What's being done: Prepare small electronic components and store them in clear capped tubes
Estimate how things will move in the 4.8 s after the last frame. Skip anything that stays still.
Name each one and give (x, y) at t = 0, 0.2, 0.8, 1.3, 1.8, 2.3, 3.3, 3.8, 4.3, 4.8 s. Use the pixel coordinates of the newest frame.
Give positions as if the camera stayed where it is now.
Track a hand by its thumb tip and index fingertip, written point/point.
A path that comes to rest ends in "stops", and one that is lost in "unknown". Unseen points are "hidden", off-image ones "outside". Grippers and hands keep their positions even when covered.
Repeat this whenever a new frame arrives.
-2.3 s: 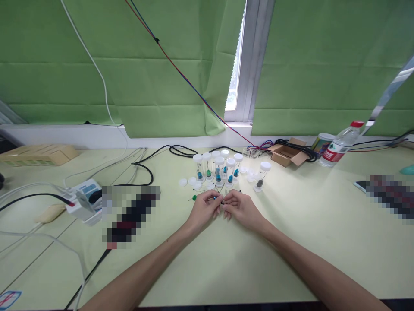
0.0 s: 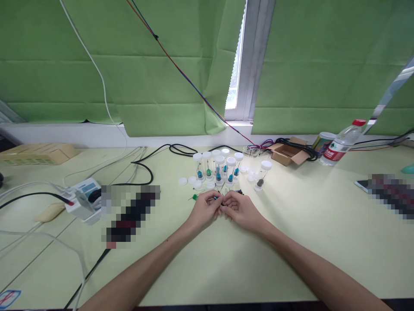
right hand: (222, 208)/(222, 206) (221, 207)/(222, 205) (221, 208)/(222, 206) (222, 204)/(223, 205) (223, 200)/(224, 203) (223, 199)/(225, 202) (225, 198)/(228, 201) stops

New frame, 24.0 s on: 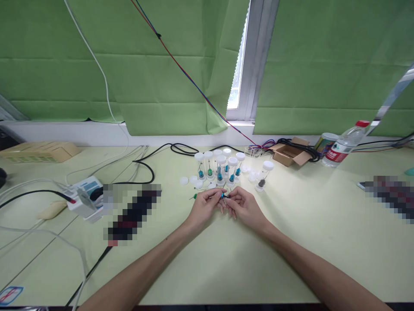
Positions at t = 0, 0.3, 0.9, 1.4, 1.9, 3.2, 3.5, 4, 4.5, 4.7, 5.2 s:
right hand: (226, 199)/(230, 201) (227, 196)/(230, 202) (228, 193)/(229, 207) (229, 190)/(229, 209) (225, 197)/(229, 199) (226, 197)/(228, 198) (227, 196)/(228, 198) (228, 193)/(231, 207) (226, 201)/(223, 196) (225, 202)/(223, 197) (225, 200)/(226, 205)

